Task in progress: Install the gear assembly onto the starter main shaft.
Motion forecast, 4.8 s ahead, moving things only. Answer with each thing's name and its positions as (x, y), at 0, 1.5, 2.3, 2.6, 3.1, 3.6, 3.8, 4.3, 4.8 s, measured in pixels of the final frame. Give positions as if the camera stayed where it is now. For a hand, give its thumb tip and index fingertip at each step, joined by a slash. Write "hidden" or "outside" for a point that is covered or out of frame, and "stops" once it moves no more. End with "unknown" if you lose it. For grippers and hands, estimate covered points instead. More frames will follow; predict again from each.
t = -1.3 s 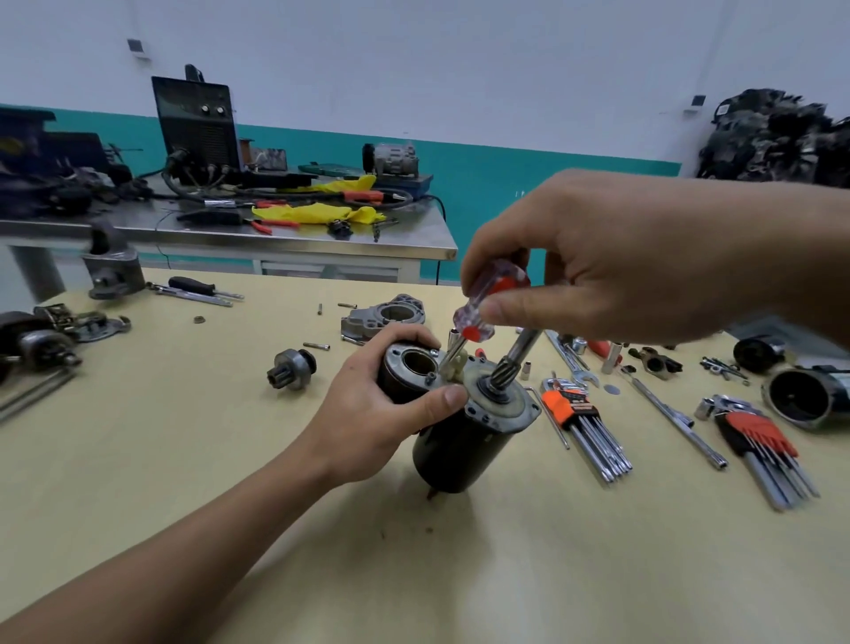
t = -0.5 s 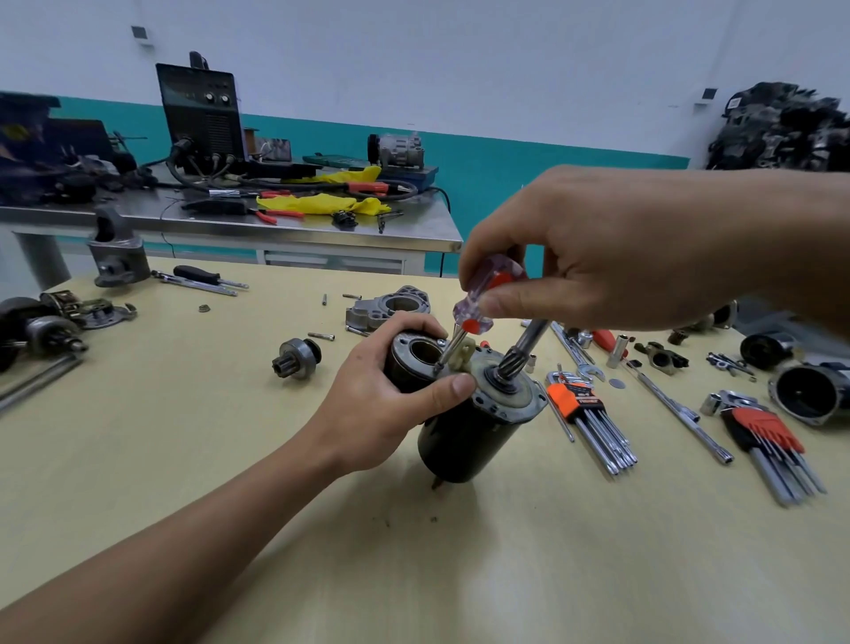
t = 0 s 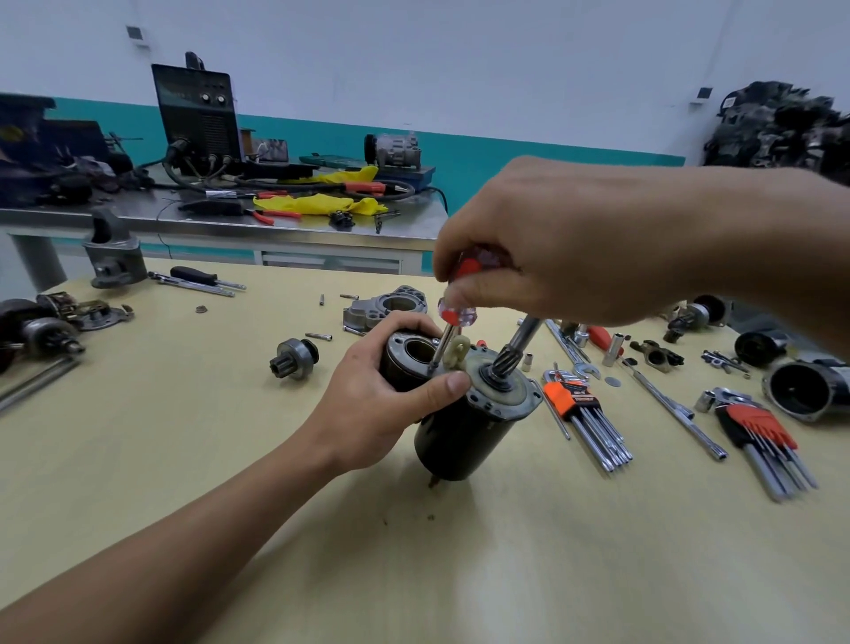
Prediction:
stubby screwdriver with clear red handle: (461, 299) (459, 299) (466, 308) (455, 290) (481, 310) (482, 324) (478, 317) (479, 311) (476, 337)
right hand: (425, 290)/(447, 294) (447, 329)/(434, 315) (441, 306)/(484, 315) (399, 300)/(452, 304) (425, 357)/(473, 336) (437, 293)/(486, 316) (440, 358)/(464, 308) (442, 360)/(497, 349) (436, 338)/(486, 346)

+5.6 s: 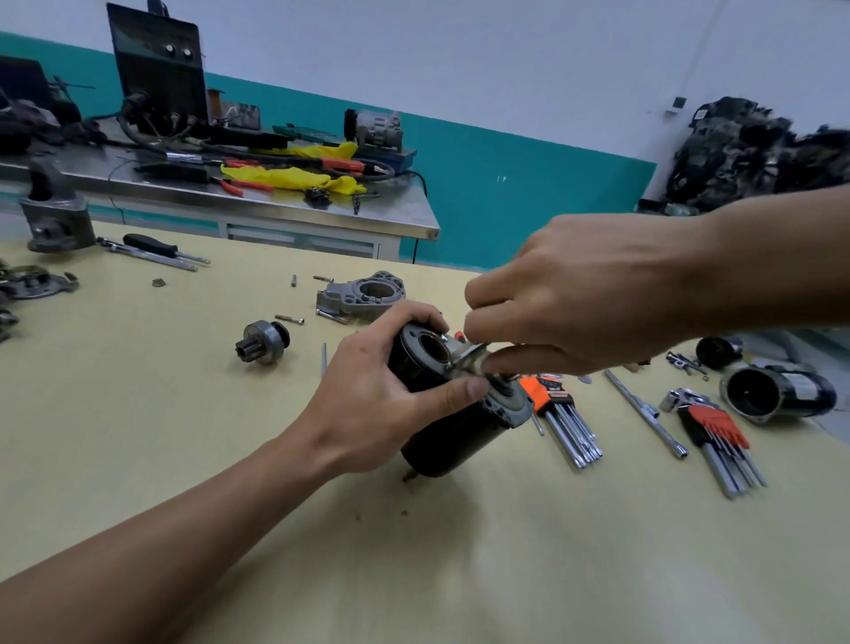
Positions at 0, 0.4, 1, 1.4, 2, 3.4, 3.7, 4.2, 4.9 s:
black starter motor body with shaft: (456, 414) (459, 420) (444, 436) (453, 444) (449, 450) (445, 439) stops
stubby screwdriver with clear red handle: (470, 352) (503, 348) (490, 388) (541, 396) (533, 399) (514, 381) (478, 393) (485, 388) (477, 386)
left hand: (484, 382)/(452, 331) (489, 386)/(451, 334) (497, 423)/(465, 360) (502, 435)/(470, 366) (505, 442)/(470, 373) (496, 427)/(464, 363) (498, 424)/(463, 364) stops
right hand: (480, 365)/(490, 340) (457, 327)/(495, 355) (506, 379)/(527, 380) (482, 391)/(523, 408) (481, 392)/(517, 403) (471, 380)/(507, 390) (514, 378)/(531, 386) (512, 384)/(523, 376) (503, 373)/(523, 380)

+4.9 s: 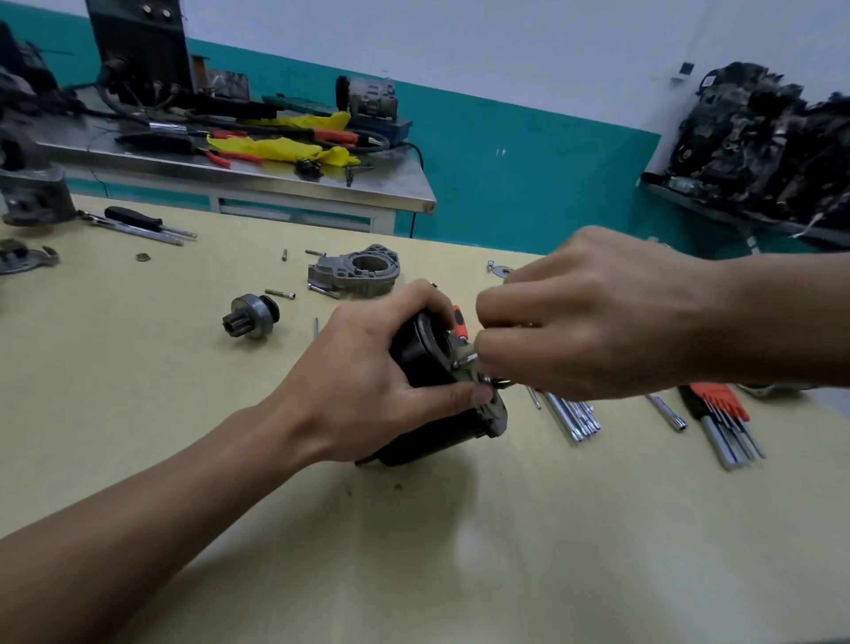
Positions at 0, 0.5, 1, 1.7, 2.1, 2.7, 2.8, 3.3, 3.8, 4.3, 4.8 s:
black starter motor body with shaft: (436, 409) (436, 412) (440, 414) (439, 411) (442, 414) (441, 414) (436, 409) (437, 414) (431, 411) (429, 399) (365, 372)
stubby screwdriver with clear red handle: (471, 357) (504, 353) (524, 366) (529, 339) (541, 359) (538, 356) (525, 364) (542, 352) (516, 329) (500, 345) (491, 352)
left hand: (491, 391)/(459, 330) (494, 394)/(459, 331) (500, 400)/(464, 337) (497, 396)/(458, 334) (504, 405)/(463, 337) (496, 400)/(456, 336) (493, 392)/(453, 330) (501, 399)/(456, 334) (490, 390)/(451, 331) (483, 382)/(435, 319) (338, 342)/(309, 302)
right hand: (500, 343)/(520, 350) (480, 368)/(501, 347) (468, 354)/(509, 360) (468, 354)/(486, 340) (470, 361)/(511, 367) (460, 358)/(504, 361) (470, 357)/(504, 353) (466, 360)/(509, 364) (461, 360)/(494, 363) (470, 159)/(501, 178) (480, 347)/(477, 350)

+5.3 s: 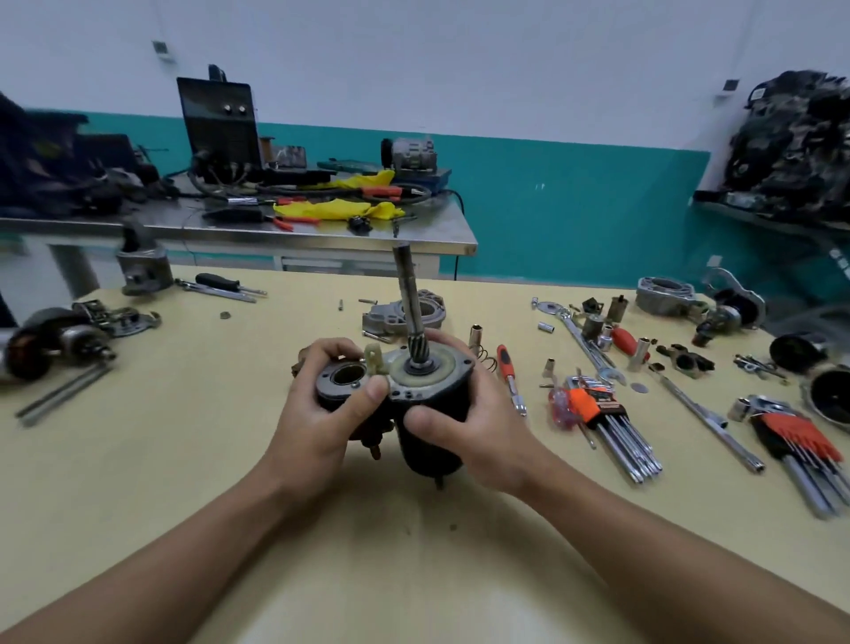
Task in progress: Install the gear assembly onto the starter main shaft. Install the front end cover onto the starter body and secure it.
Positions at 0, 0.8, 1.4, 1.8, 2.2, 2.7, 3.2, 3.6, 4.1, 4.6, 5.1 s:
black starter motor body with shaft: (418, 401) (456, 390) (450, 388) (451, 388) (449, 390) (451, 391) (447, 399) (450, 394) (450, 394) (460, 394) (543, 414)
metal pinion gear assembly: (300, 364) (300, 364) (348, 264) (433, 182) (501, 185) (477, 281) (473, 314) (480, 316) (466, 295) (481, 295) (584, 319)
left hand: (380, 382)/(363, 358) (309, 358)/(278, 311) (379, 299)/(341, 243) (418, 252)/(421, 173) (508, 241)/(515, 182) (513, 327)/(460, 281) (500, 345)/(482, 242) (469, 353)/(496, 272) (425, 178)/(425, 223) (348, 340)/(340, 337) (369, 369)/(387, 331)
right hand: (400, 410)/(409, 339) (501, 352)/(465, 325) (491, 337)/(454, 322) (490, 340)/(453, 325) (488, 341)/(451, 327) (489, 337)/(457, 317) (490, 341)/(451, 321) (496, 338)/(452, 323) (492, 341)/(453, 326) (503, 339)/(459, 326) (593, 363)/(554, 346)

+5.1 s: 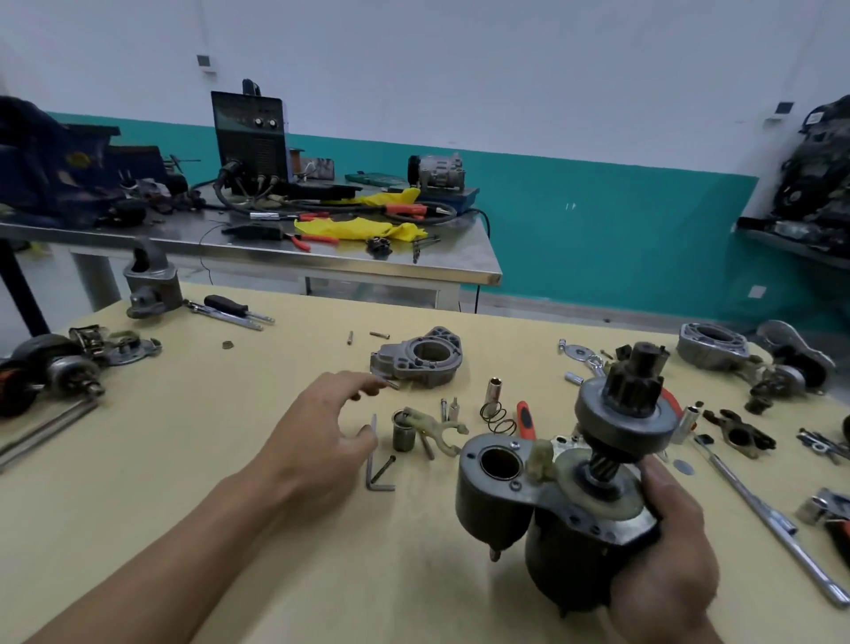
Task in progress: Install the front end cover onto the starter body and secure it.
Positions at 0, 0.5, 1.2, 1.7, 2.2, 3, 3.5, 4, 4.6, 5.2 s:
metal pinion gear assembly: (627, 413) (609, 402) (611, 404) (606, 404) (601, 404) (586, 395) (579, 394) (571, 393) (595, 396) (598, 395)
beige plastic shift fork with plunger: (425, 425) (420, 373) (494, 382) hidden hidden (350, 491) (344, 485) (338, 480) (329, 445) (321, 396)
dark coil spring: (498, 418) (498, 418) (498, 418) (514, 425) (493, 417) (356, 446) hidden hidden (355, 478) (355, 478)
left hand: (368, 429)/(391, 386) (413, 389)/(427, 354) (483, 380)/(496, 378) (495, 411)/(493, 413) (486, 425)/(474, 429) (359, 453)/(343, 466) unknown
right hand: (633, 459)/(585, 437) (634, 453)/(576, 415) (633, 460)/(570, 424) unknown

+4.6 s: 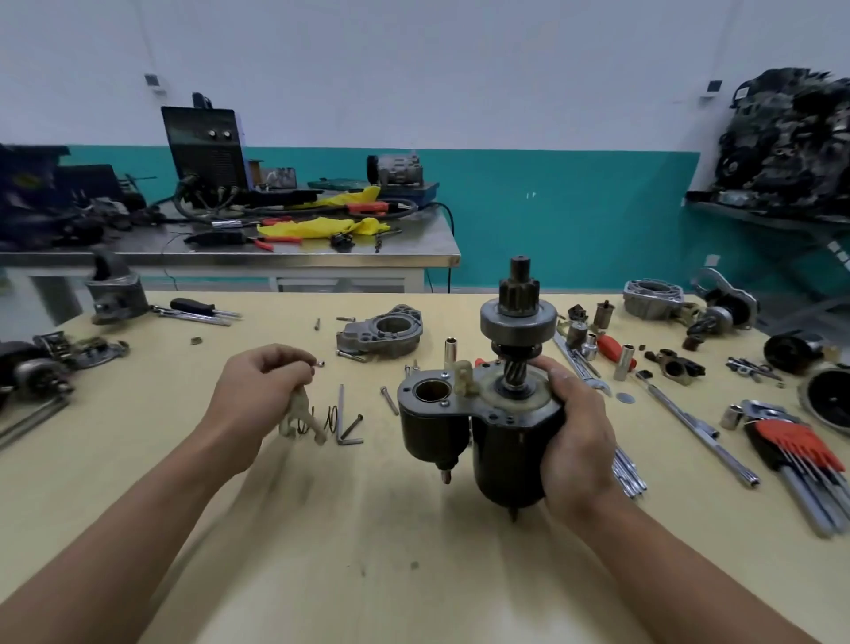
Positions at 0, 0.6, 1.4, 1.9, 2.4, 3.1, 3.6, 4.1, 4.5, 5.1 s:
black starter motor body with shaft: (498, 432) (498, 426) (495, 429) (496, 429) (496, 427) (497, 426) (495, 427) (509, 428) (499, 427) (477, 429)
beige plastic shift fork with plunger: (297, 408) (288, 366) (325, 371) (330, 350) (335, 359) (342, 386) (434, 340) (484, 333) (466, 340) (445, 337)
left hand: (300, 376)/(314, 370) (300, 386)/(301, 363) (328, 392)/(337, 358) (324, 359)/(335, 338) (328, 365)/(344, 351) (342, 403)/(359, 367) (425, 347)/(457, 323) (477, 316)/(494, 284) (446, 321)/(496, 323) (398, 324)/(464, 331)
right hand: (548, 365)/(495, 349) (548, 363)/(493, 348) (547, 364)/(494, 347) (548, 365)/(496, 346) (548, 366)/(496, 349) (545, 364)/(491, 346) (543, 362)/(487, 351) (559, 365)/(497, 352) (550, 362)/(493, 351) (528, 373)/(474, 361)

